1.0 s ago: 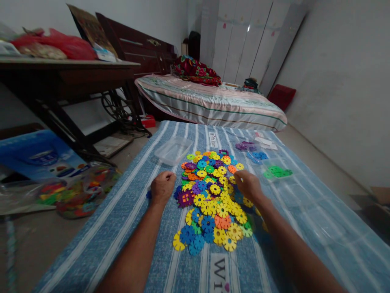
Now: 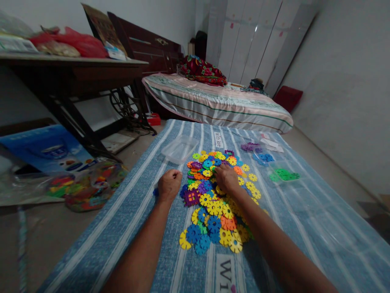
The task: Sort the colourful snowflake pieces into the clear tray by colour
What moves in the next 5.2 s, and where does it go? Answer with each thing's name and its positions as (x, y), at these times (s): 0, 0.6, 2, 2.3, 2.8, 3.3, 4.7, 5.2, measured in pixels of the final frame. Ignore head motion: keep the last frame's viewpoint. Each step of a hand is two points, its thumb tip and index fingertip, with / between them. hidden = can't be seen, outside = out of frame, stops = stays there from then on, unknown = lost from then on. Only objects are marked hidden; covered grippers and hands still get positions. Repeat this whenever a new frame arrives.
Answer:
green snowflake piece: (215, 170) (241, 164) hidden hidden hidden hidden hidden hidden
yellow snowflake piece: hidden hidden hidden hidden hidden hidden (265, 200) (329, 199)
right hand: (215, 173)/(215, 175) (247, 165)/(243, 166) (250, 185)/(246, 186) (248, 183)/(244, 186) (241, 181)/(238, 183) (247, 182)/(245, 184) (258, 195)/(253, 196) (283, 190)/(278, 186)

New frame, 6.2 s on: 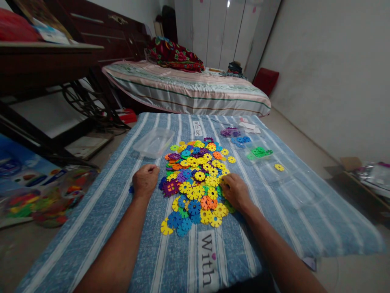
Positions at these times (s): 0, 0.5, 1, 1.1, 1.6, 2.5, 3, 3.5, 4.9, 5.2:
yellow snowflake piece: (221, 181) (260, 159) (278, 164) stops
yellow snowflake piece: hidden (227, 193) (227, 193) (227, 193) (228, 190) (258, 167) (275, 169) stops
right hand: (223, 183)/(220, 184) (260, 164)/(258, 163) (225, 197)/(225, 190) (224, 198)/(224, 190) (228, 192)/(225, 190) (260, 166)/(257, 169) (245, 176)/(242, 179) (231, 185)/(230, 187) (226, 184)/(222, 182) (229, 184)/(227, 179)

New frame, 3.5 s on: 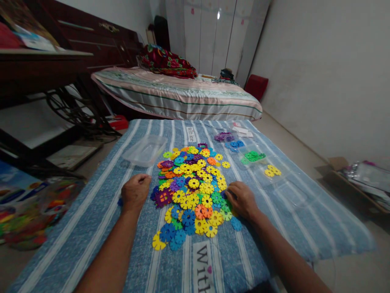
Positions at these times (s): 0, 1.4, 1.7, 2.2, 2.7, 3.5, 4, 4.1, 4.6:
yellow snowflake piece: hidden (221, 187) (223, 187) (223, 188) (226, 185) (246, 178) (258, 174) stops
right hand: (227, 191)/(226, 194) (221, 190)/(218, 189) (225, 190)/(223, 185) (227, 188)/(227, 184) (231, 184)/(234, 184) (258, 176)/(256, 177) (232, 193)/(229, 196) (226, 194)/(223, 194) (208, 193)/(208, 189)

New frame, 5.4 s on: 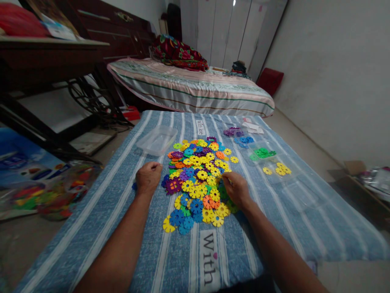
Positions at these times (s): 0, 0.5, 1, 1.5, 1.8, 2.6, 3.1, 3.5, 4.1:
yellow snowflake piece: hidden hidden hidden hidden hidden (213, 182) (258, 158) hidden hidden
right hand: (224, 177)/(221, 180) (231, 177)/(232, 173) (232, 177)/(232, 180) (253, 167)/(251, 169) (216, 182)/(215, 178) (213, 183)/(214, 182) (262, 159)/(261, 161) (247, 167)/(244, 167) (211, 176)/(213, 174)

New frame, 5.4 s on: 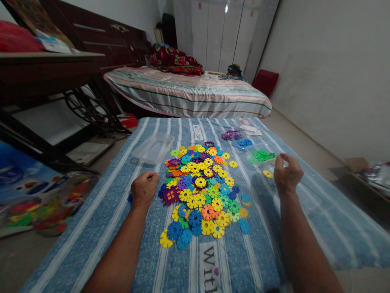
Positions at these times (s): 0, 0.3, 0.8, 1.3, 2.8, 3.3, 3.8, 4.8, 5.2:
yellow snowflake piece: (284, 162) (281, 174) hidden hidden hidden hidden hidden hidden hidden
yellow snowflake piece: hidden hidden hidden hidden (224, 174) (247, 161) (273, 174) hidden hidden
yellow snowflake piece: hidden hidden hidden hidden hidden (229, 182) (229, 182) (231, 182) (264, 160)
right hand: (276, 157)/(274, 157) (235, 172)/(231, 173) (197, 188)/(200, 186) (208, 181)/(206, 186) (223, 173)/(225, 181) (250, 161)/(248, 165) (243, 169)/(241, 170) (232, 182)/(233, 181) (266, 158)/(266, 163)

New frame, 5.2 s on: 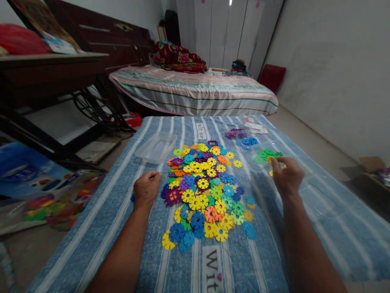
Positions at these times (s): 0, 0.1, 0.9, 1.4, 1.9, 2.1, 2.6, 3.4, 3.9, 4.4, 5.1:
yellow snowflake piece: (271, 160) (288, 165) hidden hidden hidden hidden hidden hidden hidden hidden hidden
yellow snowflake piece: hidden hidden hidden (211, 194) (214, 194) (232, 176) hidden hidden hidden hidden hidden
right hand: (273, 158)/(272, 163) (281, 158)/(280, 161) (207, 215)/(204, 196) (209, 201)/(209, 193) (212, 195)/(216, 196) (235, 173)/(237, 176) (253, 165)/(252, 166) (211, 190)/(211, 188) (211, 190)/(210, 188) (211, 191)/(210, 190) (212, 189)/(211, 192)

